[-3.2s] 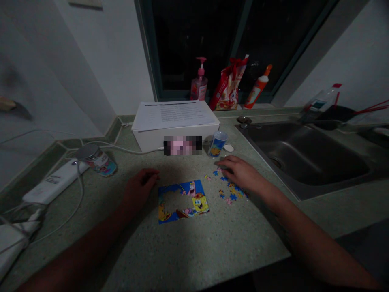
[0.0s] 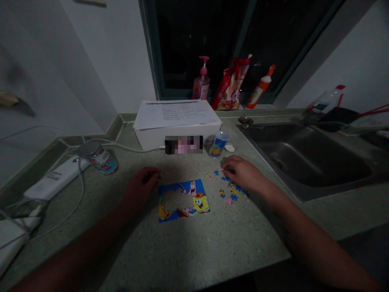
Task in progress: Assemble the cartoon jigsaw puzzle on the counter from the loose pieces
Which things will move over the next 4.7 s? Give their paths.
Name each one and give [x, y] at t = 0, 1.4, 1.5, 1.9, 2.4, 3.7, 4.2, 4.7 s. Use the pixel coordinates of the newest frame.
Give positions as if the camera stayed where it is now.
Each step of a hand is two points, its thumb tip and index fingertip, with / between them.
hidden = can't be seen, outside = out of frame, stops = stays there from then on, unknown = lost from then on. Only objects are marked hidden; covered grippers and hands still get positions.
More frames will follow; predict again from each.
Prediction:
pink and yellow jigsaw piece: [208, 176] [187, 192] [186, 193] [186, 193] [188, 193] [187, 196] [190, 197] [194, 186]
left hand: [158, 174]/[158, 172] [178, 197]/[180, 198] [178, 197]/[180, 199] [180, 196]/[183, 197] stops
right hand: [225, 171]/[222, 172] [189, 194]/[193, 190] [187, 195]/[191, 191] [188, 194]/[192, 191] [188, 195]/[192, 191] [200, 186]/[196, 188] [190, 197]/[187, 195] [195, 189]/[185, 184]

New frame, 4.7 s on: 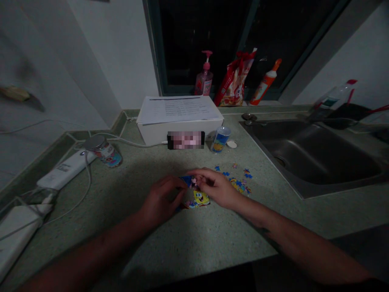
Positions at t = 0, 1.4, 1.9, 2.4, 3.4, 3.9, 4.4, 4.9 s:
pink and yellow jigsaw piece: [194, 180] [208, 165] [206, 168] stops
pink jigsaw piece: hidden [230, 195] [230, 195] [231, 194] [223, 189] [216, 182] stops
left hand: [182, 189]/[186, 189] [178, 189]/[184, 186] [177, 189]/[183, 186] [169, 184]/[175, 181] stops
right hand: [196, 182]/[186, 178] [209, 164]/[204, 164] [208, 166]/[202, 166] [232, 198]/[228, 193] [227, 193]/[224, 192] [219, 184]/[214, 183] [218, 180]/[212, 180] [221, 181]/[218, 180]

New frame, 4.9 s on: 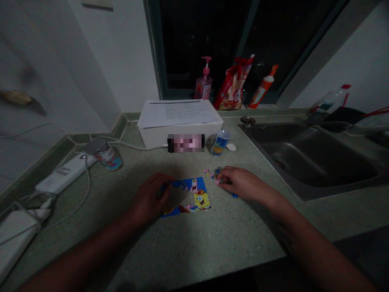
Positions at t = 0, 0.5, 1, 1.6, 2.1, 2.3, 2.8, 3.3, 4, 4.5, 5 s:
pink jigsaw piece: [217, 183] [217, 183] [217, 183] [217, 183] [217, 183] [217, 183] [217, 183] [217, 183] [216, 184] [217, 185] [195, 198]
left hand: [170, 185]/[175, 182] [170, 185]/[175, 183] [170, 185]/[175, 183] [170, 185]/[175, 183] [170, 185]/[175, 183] [170, 185]/[175, 183] [170, 185]/[175, 183] [170, 185]/[175, 183] [170, 186]/[176, 184] [171, 188]/[177, 185] [187, 203]/[190, 202]
right hand: [221, 184]/[219, 183] [221, 184]/[217, 183] [222, 185]/[218, 183] [223, 186]/[221, 188] [223, 184]/[220, 184] [223, 184]/[219, 185] [223, 184]/[220, 185] [220, 185]/[217, 183] [219, 185]/[218, 185] [218, 188]/[220, 189] [195, 198]/[201, 195]

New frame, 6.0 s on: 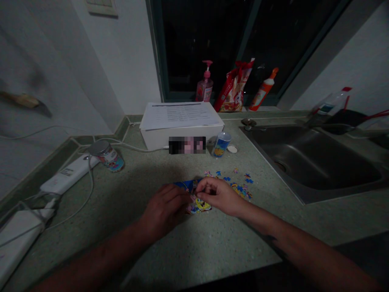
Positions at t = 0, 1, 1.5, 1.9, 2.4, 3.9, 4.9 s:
left hand: [188, 202]/[192, 202] [189, 195]/[191, 198] [190, 196]/[192, 198] [189, 197]/[192, 198] [185, 202]/[192, 202] [161, 176]/[165, 175] [158, 171]/[158, 169]
right hand: [196, 195]/[197, 194] [201, 199]/[195, 197] [202, 199]/[196, 198] [201, 199]/[197, 198] [201, 200]/[196, 198] [206, 189]/[200, 187] [228, 172]/[223, 171]

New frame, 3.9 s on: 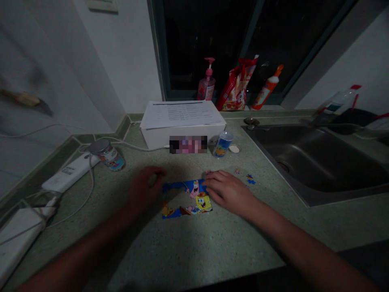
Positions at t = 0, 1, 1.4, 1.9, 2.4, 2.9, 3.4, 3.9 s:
left hand: [161, 176]/[165, 174] [158, 171]/[158, 169] stops
right hand: [207, 189]/[201, 187] [229, 172]/[224, 172] [230, 174]/[224, 172] [229, 174]/[223, 173] [228, 173]/[223, 172] [208, 177]/[208, 170] [211, 174]/[210, 172] [211, 174]/[208, 171]

